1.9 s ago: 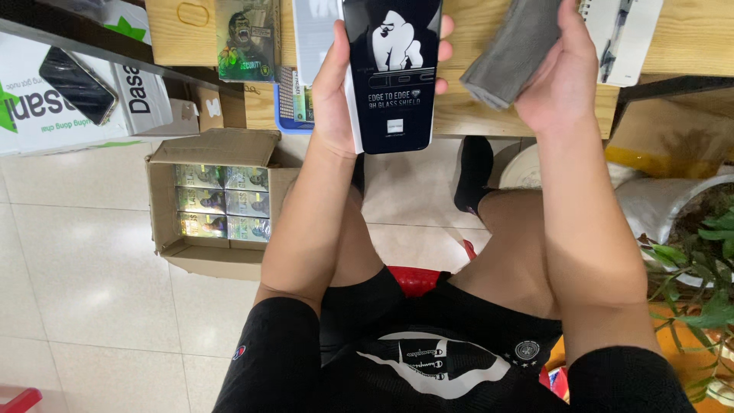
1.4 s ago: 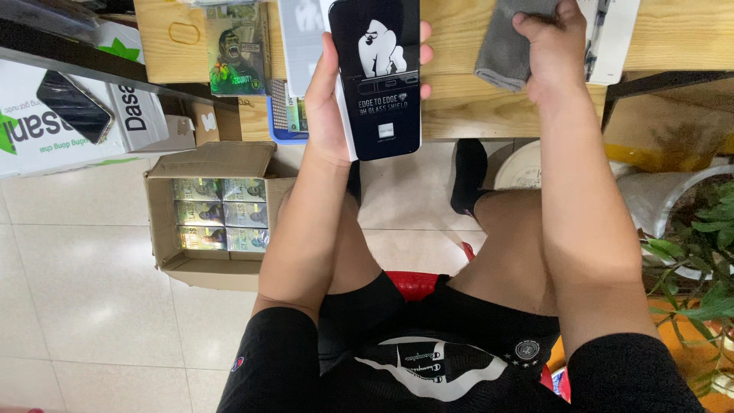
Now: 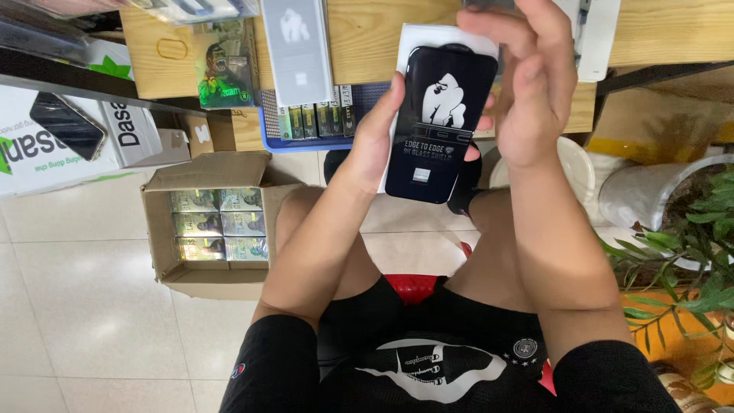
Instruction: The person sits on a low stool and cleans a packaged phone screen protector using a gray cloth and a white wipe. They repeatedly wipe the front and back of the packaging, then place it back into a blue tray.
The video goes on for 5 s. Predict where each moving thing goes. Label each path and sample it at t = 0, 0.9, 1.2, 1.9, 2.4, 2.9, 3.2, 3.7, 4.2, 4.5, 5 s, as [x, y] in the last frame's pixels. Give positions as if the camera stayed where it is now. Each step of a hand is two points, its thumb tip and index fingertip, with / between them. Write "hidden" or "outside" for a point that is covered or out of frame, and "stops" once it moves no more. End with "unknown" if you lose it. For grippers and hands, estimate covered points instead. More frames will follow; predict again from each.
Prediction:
black glass screen protector: [439, 124] [480, 115] [500, 96] [530, 94] [513, 93] [496, 106] [488, 109] [489, 109] [486, 111] [486, 113] [498, 109]
white paper sleeve: [415, 39] [432, 191] [435, 184] [421, 111] [418, 94] [423, 84] [427, 89] [428, 89] [429, 92] [435, 92] [440, 97]
left hand: [398, 74]/[475, 79] [429, 100]/[496, 116] [437, 105]/[498, 120] [426, 87]/[418, 104] [414, 85]/[397, 98] [415, 88]/[411, 94] [414, 94]/[415, 93] [421, 92]/[412, 96] [411, 94]/[410, 97] [428, 99]/[418, 100] [419, 105]/[419, 103]
right hand: [536, 65]/outside [570, 5]/[499, 15] outside [632, 15]/[537, 12] [562, 51]/[507, 19] [502, 82]/[472, 47] [485, 81]/[462, 46] [482, 75]/[464, 48] [475, 79]/[460, 50] [477, 72]/[463, 48] [497, 66]/[479, 39]

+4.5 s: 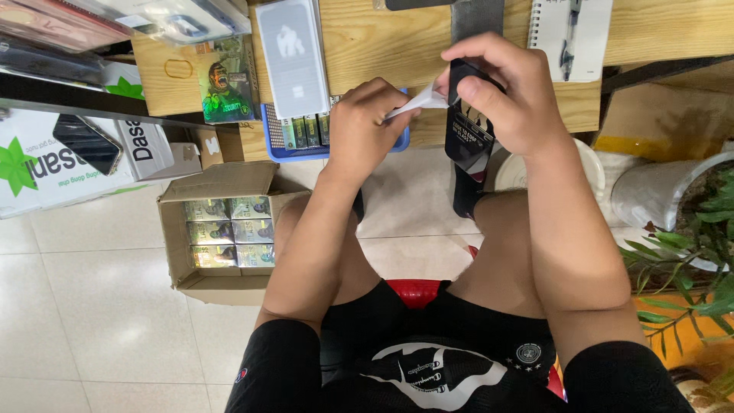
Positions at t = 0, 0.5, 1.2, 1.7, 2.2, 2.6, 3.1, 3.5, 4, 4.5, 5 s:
black glass screen protector: [470, 119] [481, 115] [475, 117] [491, 109] [478, 118] [539, 83] [544, 84] [527, 97] [511, 93] [471, 93] [444, 92]
white paper sleeve: [422, 101] [428, 105] [421, 127] [428, 114] [409, 131] [401, 147] [412, 176] [423, 182] [436, 190] [440, 174] [432, 161]
left hand: [418, 107]/[408, 108] [411, 113]/[411, 111] [419, 120]/[401, 123] [418, 120]/[408, 118] [414, 93]/[420, 85] [409, 95]/[409, 113] [446, 144]/[434, 150] [456, 159]/[447, 164] [468, 154]/[474, 148] [446, 120]/[438, 135] [424, 105]/[419, 105]
right hand: [458, 81]/[445, 58] [476, 75]/[460, 48] [468, 67]/[454, 49] [506, 49]/[477, 37] [484, 55]/[458, 47] [624, 4]/[543, 9] [640, 7]/[548, 12] [614, 19]/[524, 29] [594, 11]/[510, 20] [533, 25]/[459, 27] [472, 52]/[438, 50]

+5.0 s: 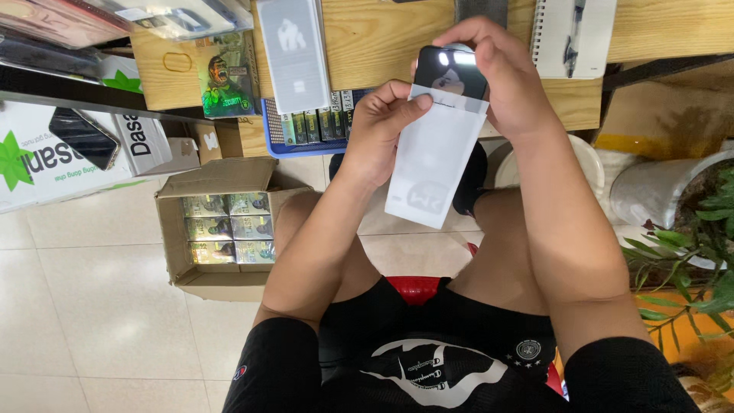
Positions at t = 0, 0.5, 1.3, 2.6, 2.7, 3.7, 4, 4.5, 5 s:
black glass screen protector: [448, 87] [418, 79] hidden hidden hidden hidden hidden hidden hidden
white paper sleeve: [435, 157] [417, 136] [415, 118] [419, 62] [417, 52] [424, 53] [399, 47] [416, 68] [411, 43]
left hand: [428, 100]/[422, 100] [408, 84]/[403, 80] [417, 95]/[412, 84] [382, 68]/[343, 68] [365, 61]/[344, 55] [371, 79]/[361, 37] [360, 53]/[337, 65] [402, 68]/[348, 74] [362, 53]/[347, 54]
right hand: [479, 46]/[443, 44] [442, 80]/[429, 63] [429, 90]/[425, 68] [439, 56]/[483, 45] [459, 43]/[480, 35] [477, 36]/[485, 25] [452, 54]/[473, 60] [415, 62]/[482, 50] [458, 43]/[497, 41]

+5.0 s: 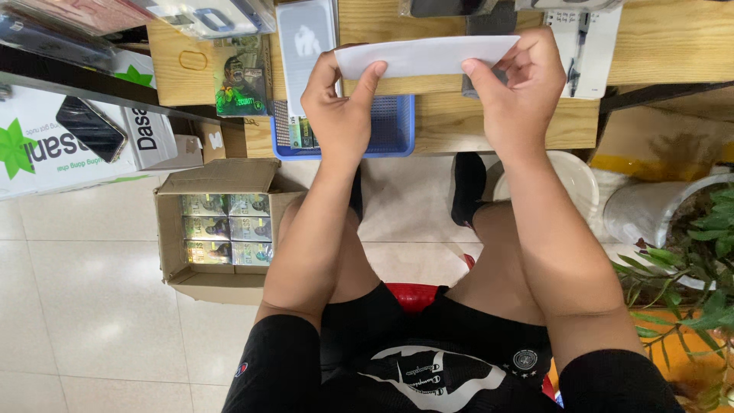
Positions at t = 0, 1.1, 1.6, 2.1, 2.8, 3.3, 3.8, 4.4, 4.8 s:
white paper sleeve: [425, 56] [376, 64] [408, 55] [401, 41] [407, 47] stops
white paper sleeve: [305, 48] [305, 48] [305, 48] [305, 48] [305, 48] [305, 48] [308, 52] [326, 56] [356, 73]
left hand: [379, 62]/[364, 62] [359, 65]/[346, 40] [403, 82]/[382, 40] [409, 98]/[405, 55] [369, 70]/[352, 36] [329, 71]/[301, 46] [324, 87]/[286, 40] [311, 65]/[310, 61] [349, 94]/[345, 79]
right hand: [468, 59]/[506, 59] [406, 120]/[408, 113] [424, 89]/[424, 73] [421, 97]/[424, 77] [444, 84]/[441, 78] [433, 116]/[426, 101] [423, 127]/[422, 102] [419, 130]/[417, 104] [391, 127]/[394, 129]

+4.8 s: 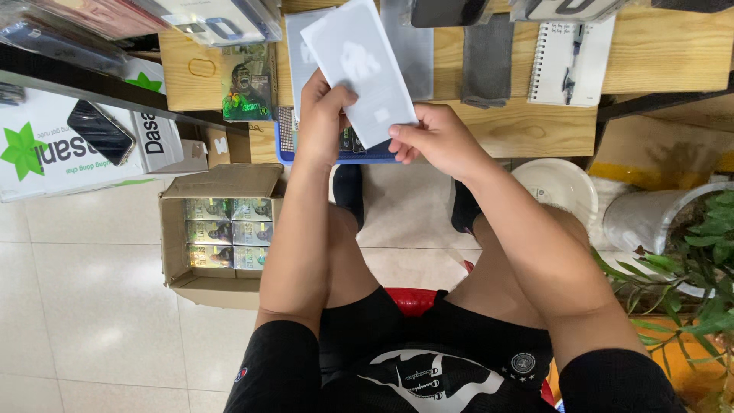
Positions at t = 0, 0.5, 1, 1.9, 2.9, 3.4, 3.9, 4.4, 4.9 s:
white paper sleeve: [359, 73] [375, 103] [384, 103] [378, 107] [464, 199] [445, 205] [427, 221] [411, 196] [399, 199]
black glass screen protector: hidden hidden [382, 36] [364, 28] [580, 86] [492, 118] [448, 152] [430, 143] [422, 142]
left hand: [351, 98]/[348, 83] [361, 88]/[411, 77] [378, 93]/[428, 95] [366, 89]/[419, 92] [459, 181]/[503, 186] [432, 126]/[504, 157] [406, 111]/[488, 143] [389, 105]/[466, 121] [380, 105]/[455, 119]
right hand: [393, 130]/[395, 132] [388, 161]/[387, 167] [395, 163]/[389, 153] [399, 179]/[396, 173] [683, 45]/[600, 8] [574, 64]/[522, 28] [499, 99]/[457, 76] [512, 105]/[487, 52] [453, 148]/[458, 75]

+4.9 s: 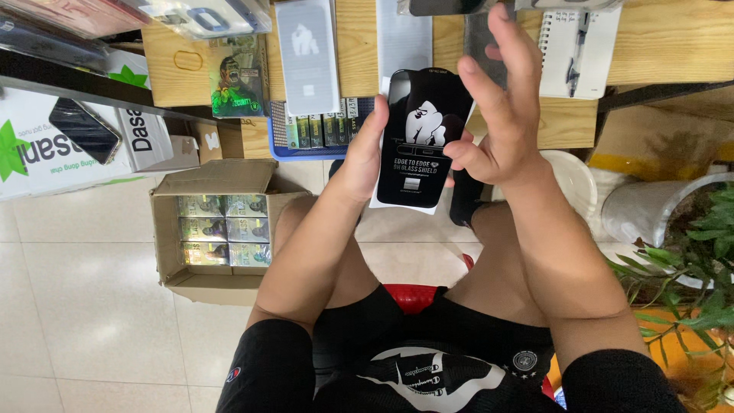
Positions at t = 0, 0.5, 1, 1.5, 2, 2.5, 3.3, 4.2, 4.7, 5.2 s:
white paper sleeve: [401, 208] [393, 194] [340, 172] [385, 188] [388, 183] [355, 176] [346, 173] [340, 172] [378, 192] [365, 186]
black glass screen protector: [422, 138] [405, 121] [342, 89] [403, 114] [418, 125] [366, 90] [352, 91] [347, 91] [403, 120] [380, 99]
left hand: [377, 100]/[456, 113] [362, 82]/[431, 85] [281, 52]/[372, 56] [354, 71]/[428, 86] [393, 88]/[450, 82] [318, 60]/[398, 63] [298, 56]/[384, 61] [288, 55]/[382, 56] [363, 76]/[426, 87] [332, 63]/[408, 72]
right hand: [455, 145]/[461, 67] [417, 174]/[394, 102] [373, 206]/[349, 158] [425, 156]/[403, 84] [416, 147]/[410, 65] [362, 201]/[344, 146] [359, 201]/[342, 148] [373, 208]/[350, 155] [428, 146]/[411, 73] [380, 209]/[346, 158]

